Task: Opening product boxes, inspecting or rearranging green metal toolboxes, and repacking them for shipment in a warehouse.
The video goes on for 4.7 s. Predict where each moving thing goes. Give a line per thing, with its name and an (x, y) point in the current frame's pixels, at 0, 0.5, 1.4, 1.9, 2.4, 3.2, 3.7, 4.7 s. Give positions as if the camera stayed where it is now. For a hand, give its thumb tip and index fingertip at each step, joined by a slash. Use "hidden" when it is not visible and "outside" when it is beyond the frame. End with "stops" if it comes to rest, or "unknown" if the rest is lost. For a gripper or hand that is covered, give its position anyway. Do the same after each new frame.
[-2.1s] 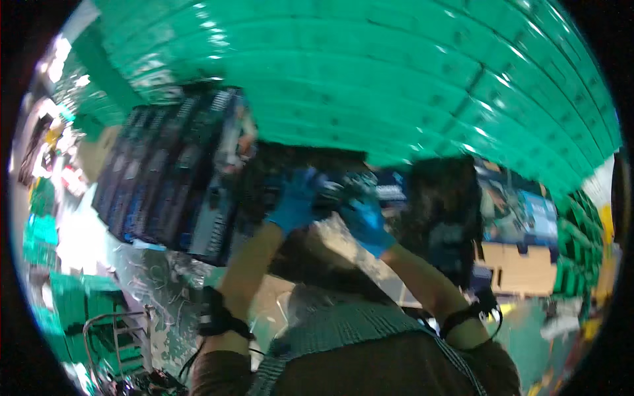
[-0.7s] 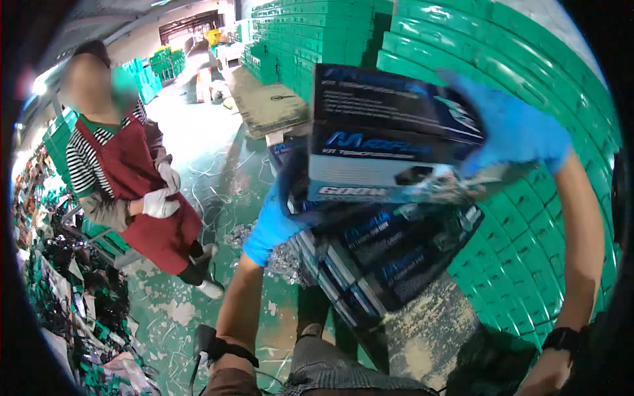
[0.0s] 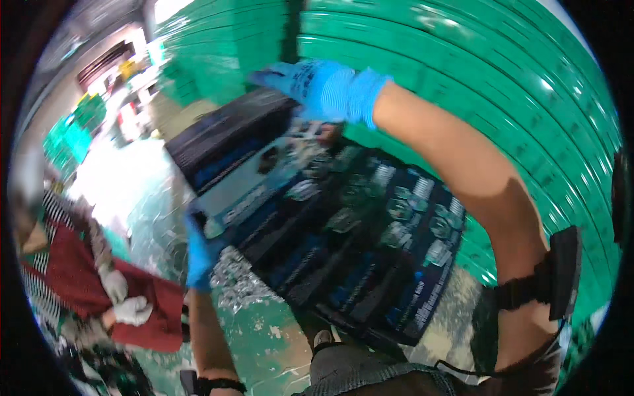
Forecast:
dark blue printed product box: (248, 158) (276, 143) stops
dark blue printed product box: hidden (564, 337) (525, 294) (503, 301) (499, 292) (488, 281) (488, 271) (494, 287)
right hand: (297, 118)/(255, 79) (541, 317)/(554, 310) (569, 275)/(574, 273) (540, 315)/(540, 299) (523, 301)/(533, 284) (504, 287)/(517, 277) (598, 261)/(606, 256) unknown

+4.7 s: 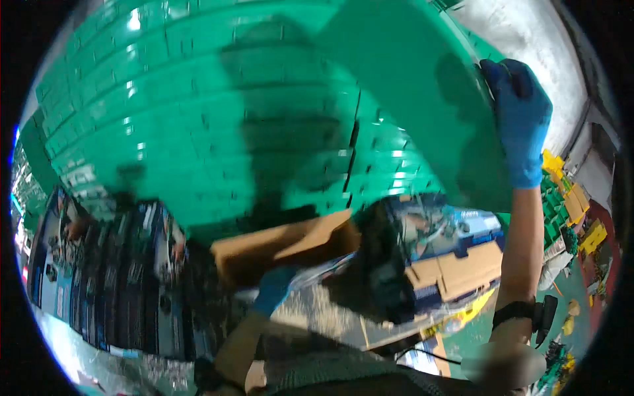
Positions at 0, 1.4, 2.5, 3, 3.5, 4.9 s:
dark blue printed product box: (285, 255) (284, 269) (280, 270) (283, 268) (270, 266) (72, 265)
green metal toolbox: (421, 89) (279, 274) hidden hidden hidden hidden
left hand: (296, 272)/(302, 260) (218, 265)/(216, 251) (249, 293)/(235, 257) (277, 295)/(264, 255) (276, 308)/(267, 293) (82, 340)/(71, 335)
right hand: (480, 72)/(483, 70) (349, 249)/(345, 248) (300, 300)/(293, 275) (290, 291)/(288, 281) (280, 277)/(270, 251) (136, 249)/(117, 232)

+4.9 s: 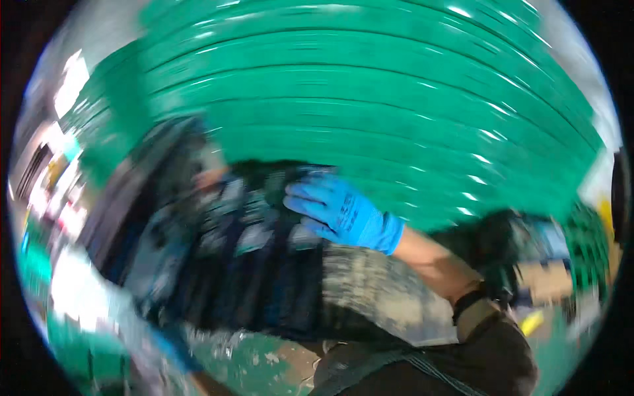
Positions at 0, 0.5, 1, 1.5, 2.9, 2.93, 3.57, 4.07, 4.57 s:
dark blue printed product box: (158, 218) (185, 214) stops
dark blue printed product box: (540, 255) (550, 254) (524, 242) (464, 252) (474, 233) (484, 223) (441, 247) (427, 251) (432, 267)
green metal toolbox: hidden hidden hidden hidden hidden hidden (482, 5) (511, 9) (436, 233)
left hand: (155, 312)/(138, 304) (438, 263)/(435, 253) (385, 236)/(375, 220) (374, 275)/(358, 249) (407, 267)/(397, 233) (411, 267)/(399, 235) (405, 271)/(415, 253) (410, 266)/(423, 254) (414, 275)/(426, 262)
right hand: (319, 217)/(303, 193) (508, 267)/(511, 263) (539, 201)/(546, 197) (498, 247)/(489, 230) (489, 216)/(486, 202) (501, 208)/(495, 194) (474, 26)/(479, 10) (529, 21)/(531, 19) (457, 223)/(464, 217)

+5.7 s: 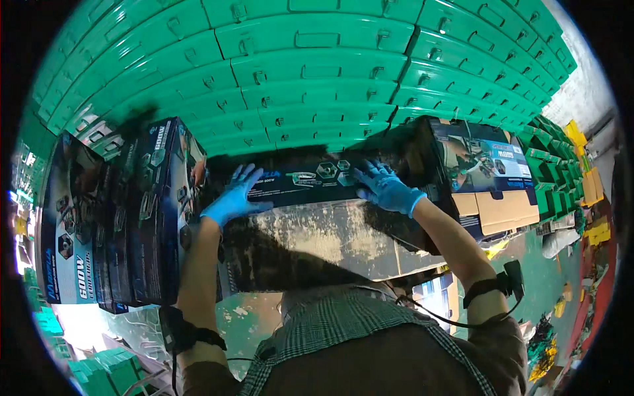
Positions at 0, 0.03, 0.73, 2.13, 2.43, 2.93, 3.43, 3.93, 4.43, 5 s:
dark blue printed product box: (309, 181) (308, 181) (308, 182) (168, 187) (77, 236) (83, 213) stops
dark blue printed product box: (485, 173) (485, 173) (485, 173) (485, 173) (485, 173) (485, 173) (452, 163) (308, 169) (306, 174) (307, 174)
left hand: (264, 200)/(256, 168) (266, 203)/(259, 170) (296, 217)/(281, 165) (190, 306)/(157, 300) (128, 308)/(108, 316) (93, 309)/(81, 314) (317, 129)/(341, 139) (211, 229)/(192, 209) (237, 191)/(228, 163) (259, 182)/(244, 165)
right hand: (361, 191)/(359, 168) (359, 195)/(355, 171) (321, 215)/(312, 195) (193, 185)/(85, 132) (72, 213)/(37, 224) (328, 156)/(334, 117) (408, 217)/(406, 205) (403, 109)/(411, 93) (373, 160)/(381, 130) (354, 158)/(359, 137)

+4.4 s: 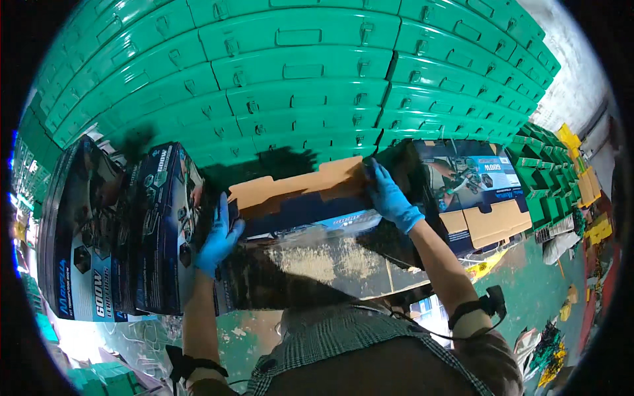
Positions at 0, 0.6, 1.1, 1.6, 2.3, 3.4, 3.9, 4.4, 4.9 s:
dark blue printed product box: (302, 206) (303, 206) (326, 176) (338, 217) (360, 202) (318, 203) (315, 207) (314, 207) (319, 207)
green metal toolbox: hidden hidden hidden outside (246, 159) (316, 198) (315, 202) (317, 214) (317, 214)
left hand: (237, 221)/(228, 194) (257, 212)/(243, 196) (275, 235)/(247, 200) (341, 224)/(339, 196) (319, 213)/(322, 195) (296, 221)/(298, 209) (265, 176)/(274, 176) (247, 181)/(245, 171) (250, 178)/(251, 177)
right hand: (366, 189)/(373, 160) (348, 187)/(353, 167) (373, 105)/(366, 88) outside (305, 77)/(330, 73) (372, 202)/(370, 193) (320, 203)/(312, 192) (368, 205)/(369, 185) (380, 226)/(377, 218)

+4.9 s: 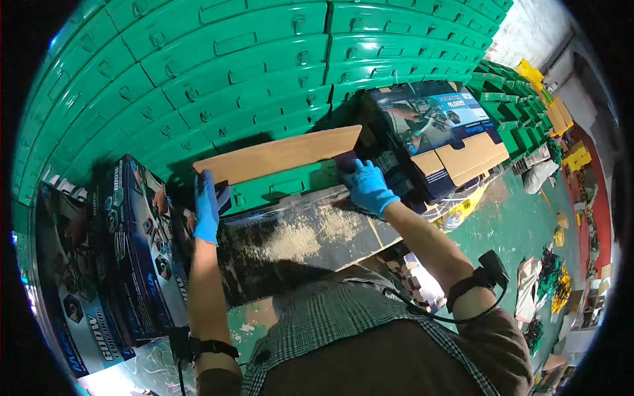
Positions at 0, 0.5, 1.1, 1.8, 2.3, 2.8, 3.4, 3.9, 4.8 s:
dark blue printed product box: (282, 181) (288, 188) (287, 189) (288, 183) (285, 184) (57, 315) (56, 220) stops
dark blue printed product box: (441, 129) (441, 129) (441, 129) (441, 129) (441, 129) (443, 126) (446, 123) (381, 134) (287, 182)
left hand: (206, 171)/(208, 170) (241, 206)/(234, 176) (255, 227)/(242, 186) (282, 212)/(264, 168) (268, 244)/(243, 222) (154, 335)/(136, 343) (200, 267)/(177, 258) (273, 117)/(284, 111) (204, 208)/(194, 192)
right hand: (352, 186)/(346, 178) (351, 183)/(349, 158) (340, 202)/(338, 175) (297, 201)/(291, 195) (300, 203)/(280, 157) unknown

